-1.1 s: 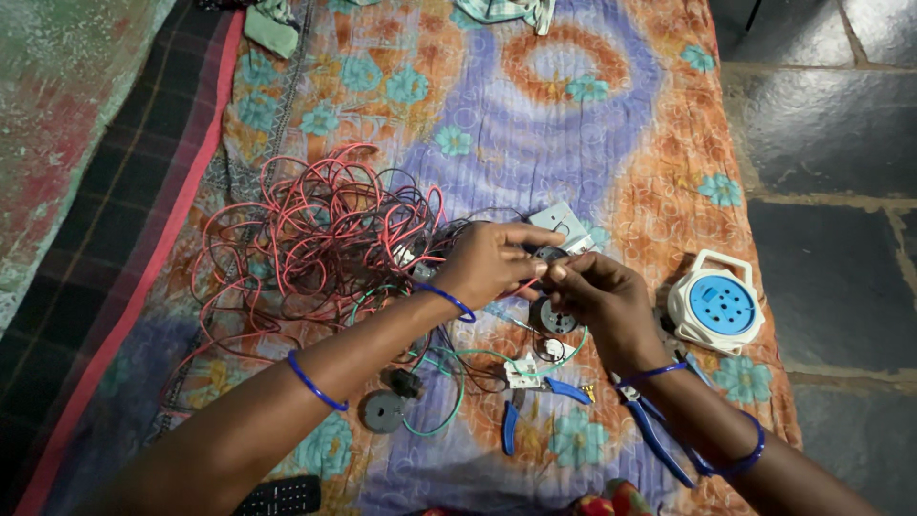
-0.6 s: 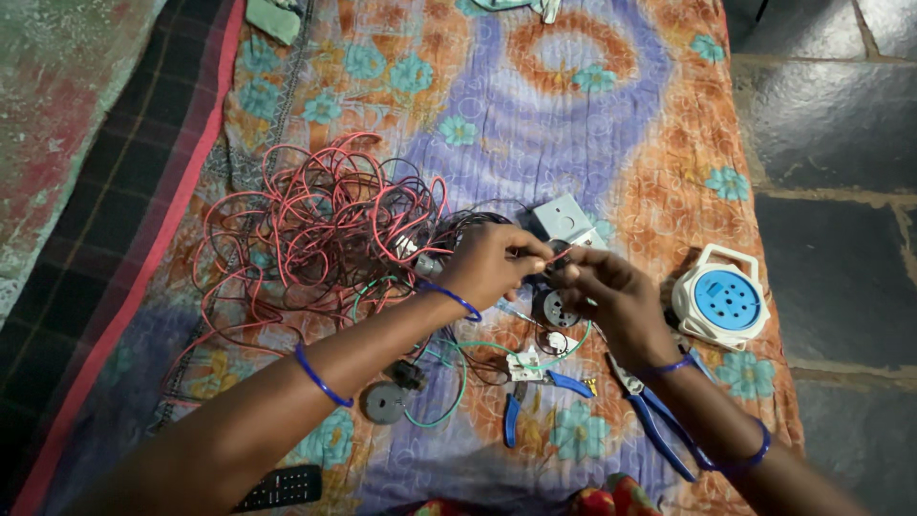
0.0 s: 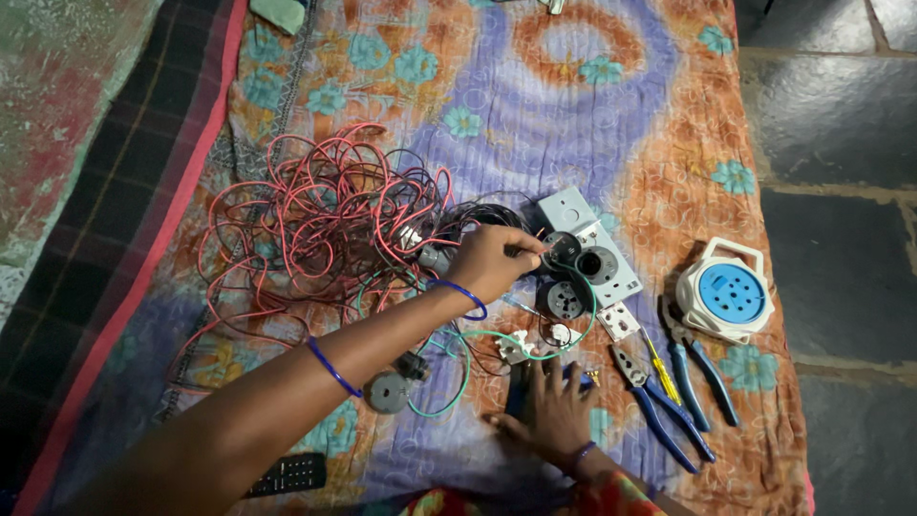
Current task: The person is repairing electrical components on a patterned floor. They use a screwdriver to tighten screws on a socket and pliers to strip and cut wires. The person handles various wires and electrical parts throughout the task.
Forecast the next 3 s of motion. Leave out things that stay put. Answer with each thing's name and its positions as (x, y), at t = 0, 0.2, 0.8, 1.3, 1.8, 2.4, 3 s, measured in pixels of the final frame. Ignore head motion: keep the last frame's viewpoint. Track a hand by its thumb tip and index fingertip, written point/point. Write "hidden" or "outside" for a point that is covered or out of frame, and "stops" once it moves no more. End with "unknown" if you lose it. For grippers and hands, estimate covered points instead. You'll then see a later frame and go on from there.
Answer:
small blue-handled wire stripper: (527, 377) (525, 378) (544, 411) (602, 394) (612, 315) (606, 302) (607, 304)
thin black and red wire: (533, 252) (532, 253) (530, 246) (534, 244) (557, 245) stops
left hand: (536, 261)/(538, 248) (534, 263)/(539, 251) (529, 254)/(537, 247) (539, 250)/(540, 240) (563, 254)/(564, 243) stops
right hand: (496, 419)/(539, 355) (502, 418)/(544, 357) (529, 455)/(554, 385) (593, 425)/(597, 369) (582, 349)/(604, 277) (592, 334)/(618, 259) (594, 333)/(616, 263)

